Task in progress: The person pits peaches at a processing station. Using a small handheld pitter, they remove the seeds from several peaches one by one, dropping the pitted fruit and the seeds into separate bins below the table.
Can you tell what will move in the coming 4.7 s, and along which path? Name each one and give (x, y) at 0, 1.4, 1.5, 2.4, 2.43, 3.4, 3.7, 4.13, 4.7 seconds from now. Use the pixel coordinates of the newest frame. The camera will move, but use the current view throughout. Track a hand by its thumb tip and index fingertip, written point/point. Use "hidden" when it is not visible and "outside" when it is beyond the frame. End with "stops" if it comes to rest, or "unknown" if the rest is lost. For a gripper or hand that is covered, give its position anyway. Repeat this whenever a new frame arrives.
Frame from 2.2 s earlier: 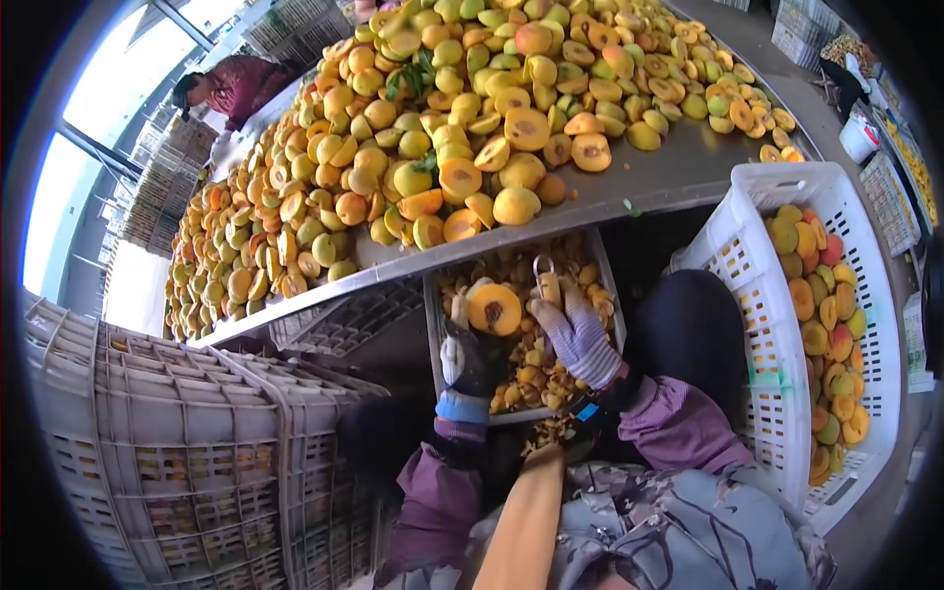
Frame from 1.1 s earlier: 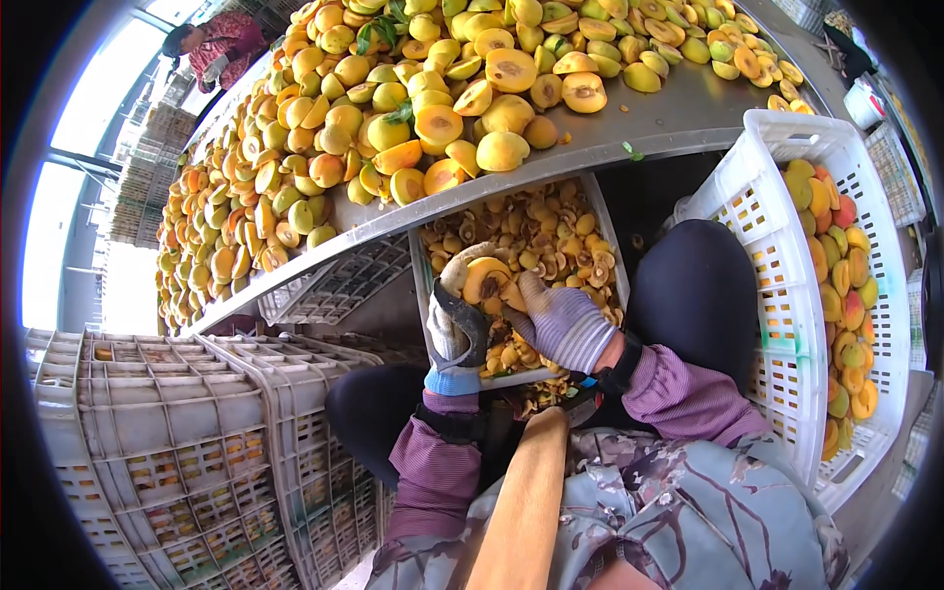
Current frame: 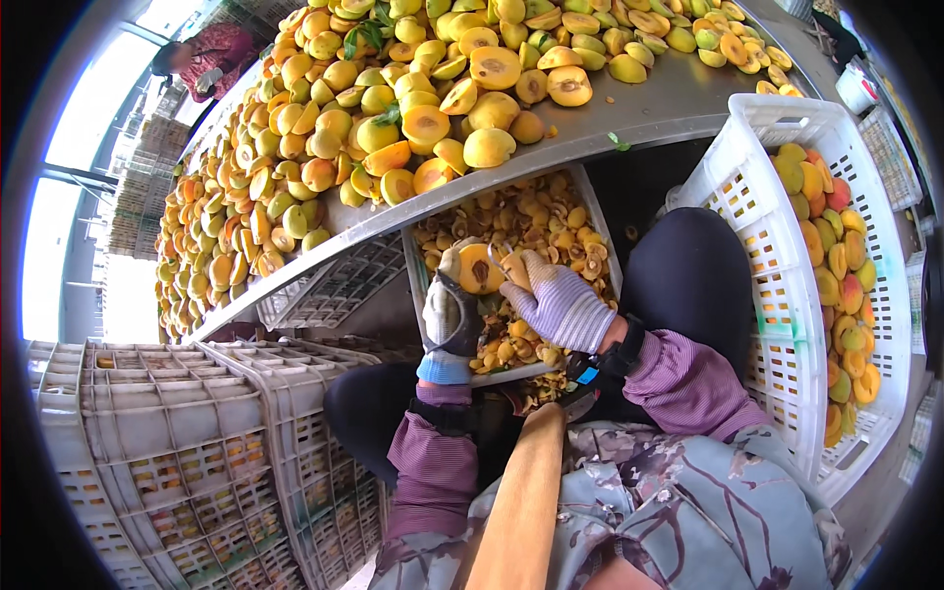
wooden-handled peach pitter: (513, 268) (507, 289) (510, 288) (500, 298) (500, 296) (495, 313) (499, 323) (508, 334) (523, 352)
orange peach half: (478, 268) (475, 274) (477, 273) (481, 277) (482, 276) (483, 287) (489, 295) (510, 295) (525, 325)
left hand: (454, 263)/(469, 246) (453, 263)/(470, 237) (457, 265)/(469, 236) (451, 258)/(476, 247) (459, 258)/(481, 245) (470, 244)/(500, 268) (473, 249)/(499, 276) (495, 259)/(514, 277) (518, 268)/(538, 308)
right hand: (505, 295)/(521, 273) (495, 304)/(495, 305) (494, 307)/(499, 321) (491, 320)/(496, 302) (494, 317)/(501, 300) (486, 335)/(490, 332) (488, 341)/(492, 345) (498, 348)/(500, 339) (505, 374)/(508, 381)

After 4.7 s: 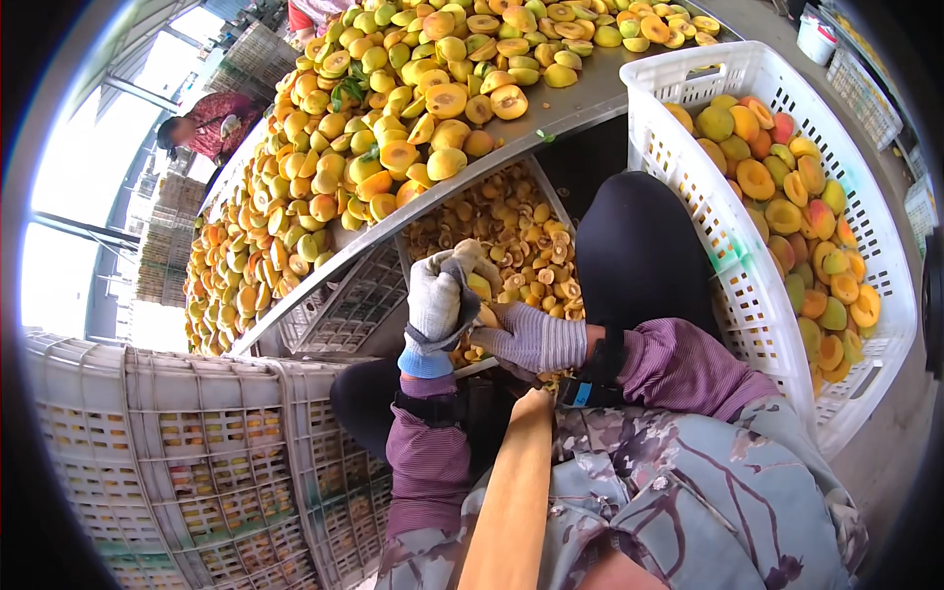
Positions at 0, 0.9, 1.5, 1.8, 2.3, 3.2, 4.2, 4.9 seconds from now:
wooden-handled peach pitter: (485, 316) hidden hidden hidden (431, 172) hidden (497, 404) (447, 313)
orange peach half: (476, 286) (417, 263) (775, 262) hidden hidden hidden hidden hidden
left hand: (460, 239)/(488, 274) (380, 256)/(409, 240) (746, 197)/(736, 155) (679, 184)/(684, 150) (399, 306)/(400, 292) (472, 309)/(483, 272) (504, 263)/(532, 255) (358, 254)/(368, 242)
right hand: (469, 333)/(478, 345) (495, 291)/(499, 306) (506, 289)/(508, 302) (514, 279)/(514, 293) (418, 193)/(429, 200) (443, 293)/(451, 285) (515, 389)/(515, 379) (474, 317)/(468, 308)

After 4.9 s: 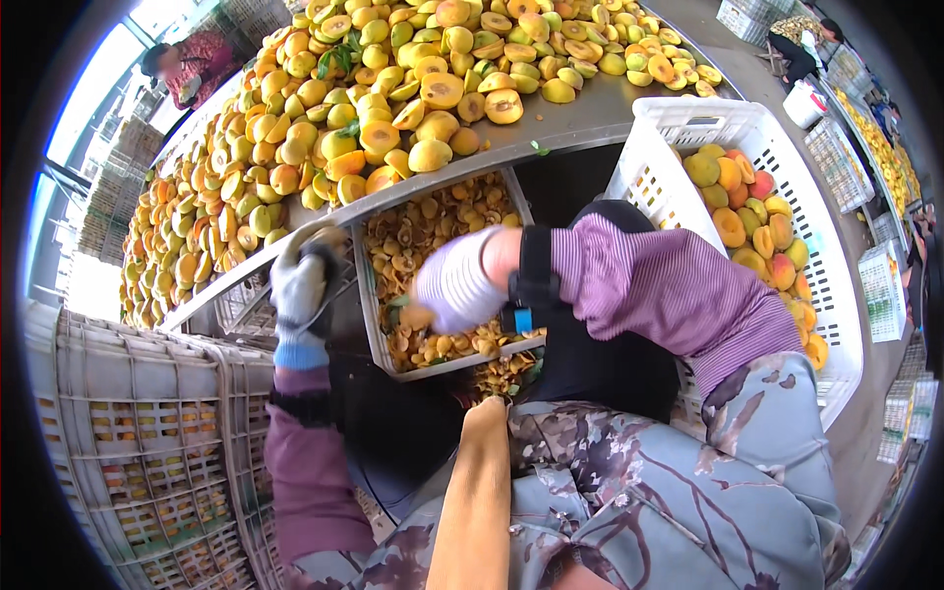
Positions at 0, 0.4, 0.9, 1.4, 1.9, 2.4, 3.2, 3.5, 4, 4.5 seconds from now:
wooden-handled peach pitter: (415, 314) (401, 78) (401, 76) (333, 139) (349, 127) (372, 420) hidden hidden (376, 302) (483, 149)
left hand: (327, 234)/(339, 223) (417, 272)/(419, 236) (449, 254)/(450, 236) (453, 249)/(453, 243) (478, 291)/(477, 261) (420, 302)/(436, 293) (522, 301)/(546, 299) (493, 275)/(499, 268) (502, 314)/(516, 294) (436, 314)/(454, 273)
right hand: (444, 323)/(436, 312) (372, 108)/(388, 121) (376, 99)/(405, 96) (351, 141)/(368, 125) (331, 115)/(336, 137) (415, 454)/(403, 448) (496, 456)/(485, 447) (475, 408)/(468, 403) (416, 316)/(423, 311) (453, 156)/(454, 175)

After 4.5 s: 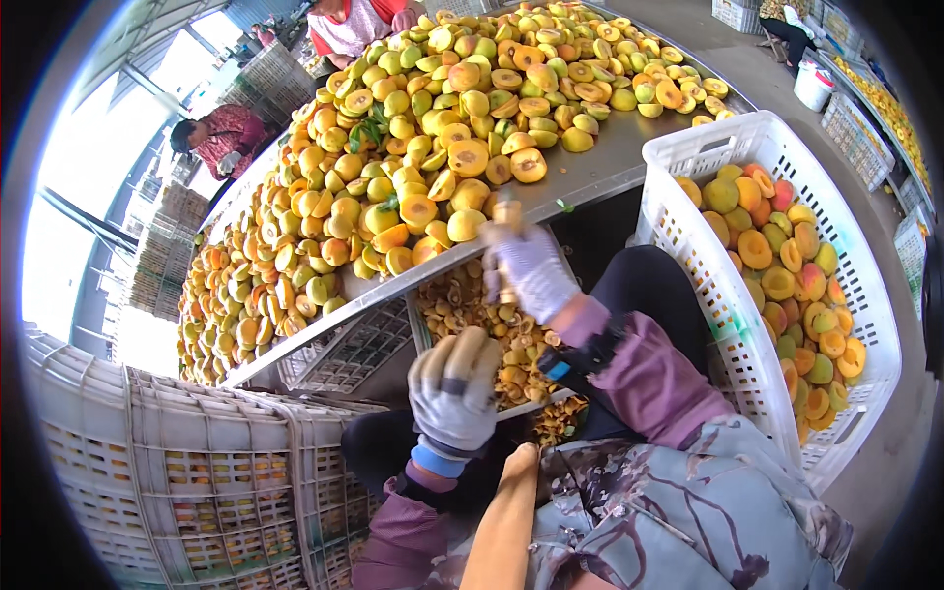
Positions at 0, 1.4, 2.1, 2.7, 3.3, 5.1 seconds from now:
wooden-handled peach pitter: (507, 218) (480, 320) (482, 352) (495, 332) (488, 343) (487, 350)
yellow-green peach half: (466, 224) (454, 315) (461, 339) (456, 325) (461, 332) (475, 325)
left hand: (482, 375)/(493, 339) (432, 304)/(446, 285) (431, 332)/(451, 309) (437, 330)/(450, 321) (434, 325)/(445, 301) (450, 303)/(466, 304)
right hand: (481, 230)/(486, 246) (486, 340)/(498, 318) (477, 370)/(480, 346) (492, 347)/(505, 329) (487, 362)/(502, 341) (481, 379)/(495, 390)

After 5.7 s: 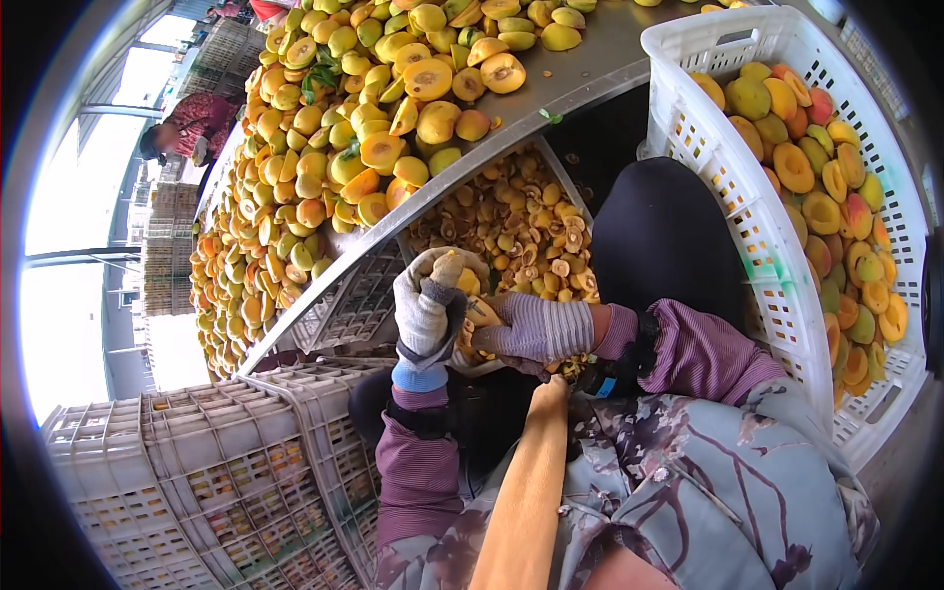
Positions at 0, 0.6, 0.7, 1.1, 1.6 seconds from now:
yellow-green peach half: (465, 282) (464, 287) (462, 283) (450, 267) (366, 272)
left hand: (460, 263)/(466, 259) (448, 278)/(476, 272) (437, 279)/(476, 268) (406, 245)/(440, 240) (311, 262)/(358, 233)

